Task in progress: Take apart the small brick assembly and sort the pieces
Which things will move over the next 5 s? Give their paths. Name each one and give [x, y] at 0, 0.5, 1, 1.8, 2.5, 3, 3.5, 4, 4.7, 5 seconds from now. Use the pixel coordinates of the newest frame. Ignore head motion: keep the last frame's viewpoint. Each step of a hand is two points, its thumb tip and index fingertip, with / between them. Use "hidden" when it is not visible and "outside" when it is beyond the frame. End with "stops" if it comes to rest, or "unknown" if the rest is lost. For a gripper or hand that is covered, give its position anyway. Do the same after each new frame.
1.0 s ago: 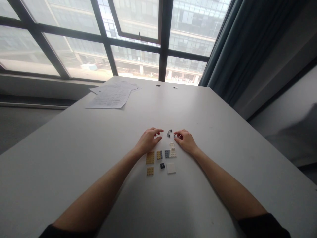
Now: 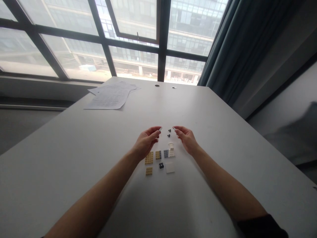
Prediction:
small gray plate: [160, 128] [150, 131] [161, 143] [162, 145] [163, 147] stops
small gray plate: [174, 128] [168, 132] [167, 143] [165, 145] [165, 147] stops
small black pin piece: [169, 136] [169, 136] [169, 136] [169, 136] [169, 136] [169, 136] [169, 136] [167, 135] [158, 141] [152, 136]
left hand: [160, 131]/[162, 129] [150, 133]/[152, 131] [160, 144]/[162, 143] [161, 144]/[162, 144] [163, 145]/[163, 145] [163, 144]/[163, 145] [145, 137]/[146, 136] [145, 138]/[147, 137] [157, 142]/[158, 142] [151, 136]/[151, 137]
right hand: [175, 130]/[173, 129] [173, 131]/[168, 133] [168, 145]/[166, 142] [167, 144]/[165, 144] [166, 145]/[165, 146] [166, 144]/[165, 144] [174, 136]/[173, 132] [169, 135]/[166, 134] [160, 141]/[159, 140] [172, 130]/[171, 127]

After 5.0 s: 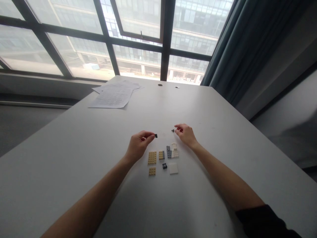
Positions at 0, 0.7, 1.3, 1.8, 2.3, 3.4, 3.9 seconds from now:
small black pin piece: [156, 136] [154, 135] [157, 136] [160, 142] [161, 144] [159, 146] [160, 147]
small black pin piece: [173, 131] [173, 133] [174, 135] [168, 141] [167, 143] [161, 146] [162, 146]
left hand: [155, 136]/[155, 137] [153, 135]/[152, 136] [155, 137]/[155, 137] [159, 141]/[161, 142] [159, 143]/[161, 144] [157, 146]/[158, 147] [158, 146]/[159, 147]
right hand: [176, 130]/[174, 127] [175, 130]/[172, 131] [176, 135]/[175, 135] [171, 140]/[167, 142] [171, 142]/[167, 143] [164, 144]/[163, 145] [166, 142]/[165, 143]

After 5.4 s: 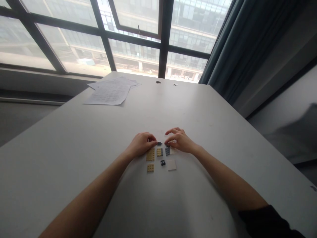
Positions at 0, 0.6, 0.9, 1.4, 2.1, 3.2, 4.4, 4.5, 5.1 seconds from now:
gray and white plate: [170, 151] [170, 151] [170, 151] [170, 151] [170, 151] [170, 151] [170, 152] [170, 151] [208, 149]
small white piece: hidden hidden [172, 141] [172, 141] [172, 142] [210, 136] stops
left hand: [157, 142]/[156, 144] [157, 142]/[157, 143] [137, 125]/[137, 128] [126, 124]/[129, 127] [135, 132]/[135, 133] [143, 138]/[143, 139] [152, 146]/[154, 142] [152, 146]/[153, 143] [172, 160]/[166, 145]
right hand: [168, 144]/[165, 145] [168, 141]/[166, 140] [188, 139]/[185, 138] [191, 144]/[189, 144] [179, 147]/[171, 142] [184, 146]/[176, 143] [165, 166]/[167, 152] [161, 167]/[166, 153] [204, 160]/[204, 151]

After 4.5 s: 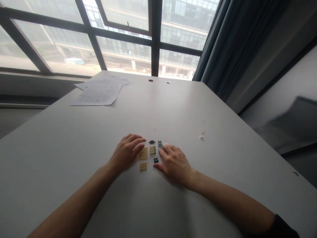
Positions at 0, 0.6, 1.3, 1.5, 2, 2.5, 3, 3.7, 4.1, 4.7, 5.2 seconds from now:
large tan plate: [143, 153] [143, 153] [143, 153] [143, 153] [143, 153] [143, 153] [143, 153] [143, 153] [145, 151] [176, 139] [187, 144]
tan and gray brick: [153, 151] [153, 151] [153, 151] [153, 151] [153, 151] [153, 151] [153, 151] [153, 151] [153, 148] [192, 145] [195, 144]
gray and white plate: [162, 149] [200, 145] [201, 144] [202, 144] [203, 143] stops
small gray plate: [159, 143] [159, 143] [163, 140] [169, 137] [181, 136] [193, 134] stops
small gray plate: [160, 143] [160, 143] [164, 140] [170, 137] [182, 136] [195, 134] stops
small black pin piece: [151, 142] [154, 142] [161, 138] [163, 137] [174, 135] [185, 132] stops
small black pin piece: [153, 142] [158, 140] [163, 138] [165, 137] [176, 135] [187, 132] stops
left hand: [143, 145]/[146, 142] [165, 157]/[158, 144] [179, 156]/[166, 142] [185, 154]/[172, 138] [207, 145]/[191, 133] [193, 134]/[181, 124] [160, 138]/[153, 130] [144, 164]/[142, 149] [154, 180]/[149, 153] [193, 164]/[180, 141] [201, 164]/[188, 139]
right hand: [154, 165]/[158, 151] [197, 156]/[196, 147] [198, 156]/[198, 147] [198, 155]/[198, 146] [204, 150]/[200, 145] [205, 145]/[202, 139] [191, 136]/[189, 134] [181, 150]/[178, 144] [155, 158]/[150, 149] [196, 151]/[190, 145] [201, 147]/[195, 141]

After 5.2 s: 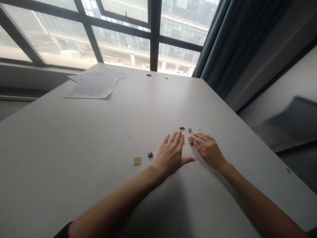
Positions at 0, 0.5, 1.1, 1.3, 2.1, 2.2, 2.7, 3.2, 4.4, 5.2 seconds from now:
white square tile: hidden [159, 157] [202, 153] [202, 150] [203, 148] [203, 148] [203, 148] [203, 148] [203, 148] hidden
left hand: [195, 159]/[184, 135] [134, 213]/[142, 166] [191, 192]/[187, 158] [197, 180]/[190, 151] [199, 210]/[198, 168] [203, 207]/[200, 167] [176, 195]/[177, 159] [97, 209]/[102, 141] [146, 164]/[140, 168] [181, 150]/[174, 125]
right hand: [197, 143]/[191, 137] [160, 176]/[156, 157] [203, 168]/[198, 153] [205, 162]/[200, 149] [210, 156]/[208, 146] [210, 156]/[208, 146] [218, 152]/[217, 144] [225, 177]/[212, 128] [169, 169]/[172, 164] [170, 139]/[171, 125]

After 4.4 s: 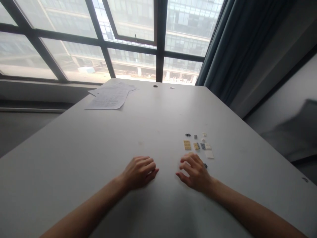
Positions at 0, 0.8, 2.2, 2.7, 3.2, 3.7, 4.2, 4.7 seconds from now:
black square brick: [205, 166] [205, 166] [205, 166] [205, 166] [141, 148] [121, 141] [106, 141] [111, 145]
left hand: [156, 169]/[151, 173] [188, 156]/[181, 132] [130, 158]/[127, 140] [132, 158]/[128, 139] [146, 158]/[146, 136] [132, 142]/[135, 134] [117, 142]/[120, 133] [119, 148]/[119, 134]
right hand: [178, 174]/[181, 169] [177, 145]/[178, 132] unknown

